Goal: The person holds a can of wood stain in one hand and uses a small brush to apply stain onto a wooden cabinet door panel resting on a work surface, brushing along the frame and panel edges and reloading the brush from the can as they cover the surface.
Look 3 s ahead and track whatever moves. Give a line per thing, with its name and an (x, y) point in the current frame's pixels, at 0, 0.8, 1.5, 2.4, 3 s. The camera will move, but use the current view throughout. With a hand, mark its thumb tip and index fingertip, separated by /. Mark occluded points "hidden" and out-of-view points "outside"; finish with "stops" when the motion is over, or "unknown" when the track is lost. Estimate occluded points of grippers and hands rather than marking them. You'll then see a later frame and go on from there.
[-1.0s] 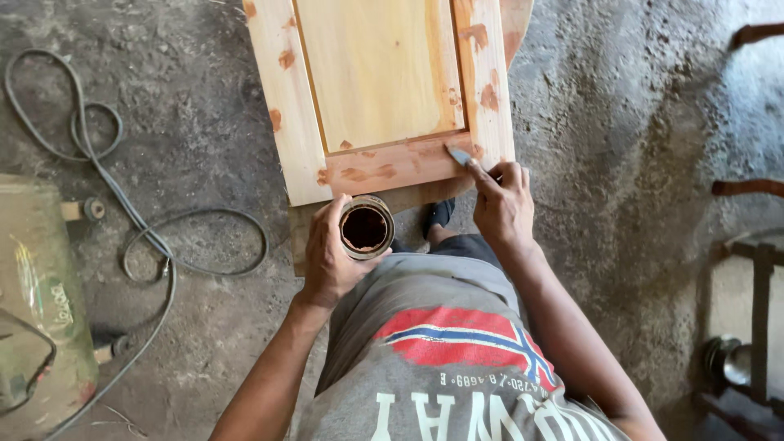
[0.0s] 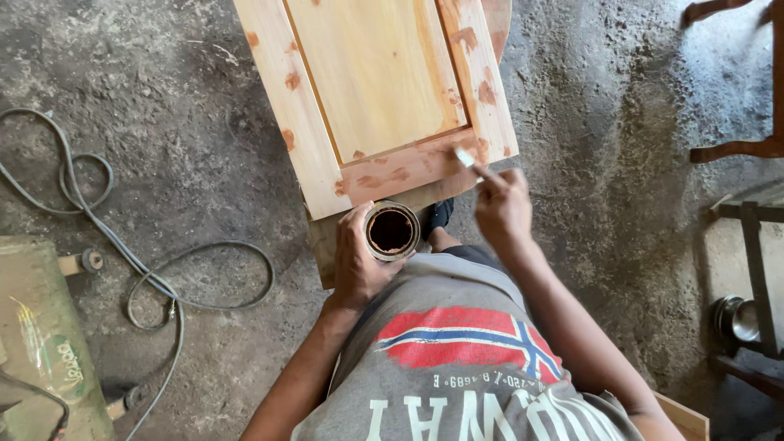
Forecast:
small open can of wood stain: (391, 232) (392, 229) (397, 225) (391, 213) (355, 14)
small knife-like applicator with dark handle: (479, 170) (461, 176) (475, 207) (480, 203) (532, 125)
left hand: (413, 249)/(368, 203) (411, 248)/(369, 201) (406, 250)/(370, 200) (409, 239)/(365, 190) (389, 41)/(320, 9)
right hand: (483, 185)/(475, 169) (465, 193)/(456, 177) (500, 223)/(477, 204) (509, 210)/(500, 198) (546, 135)/(548, 123)

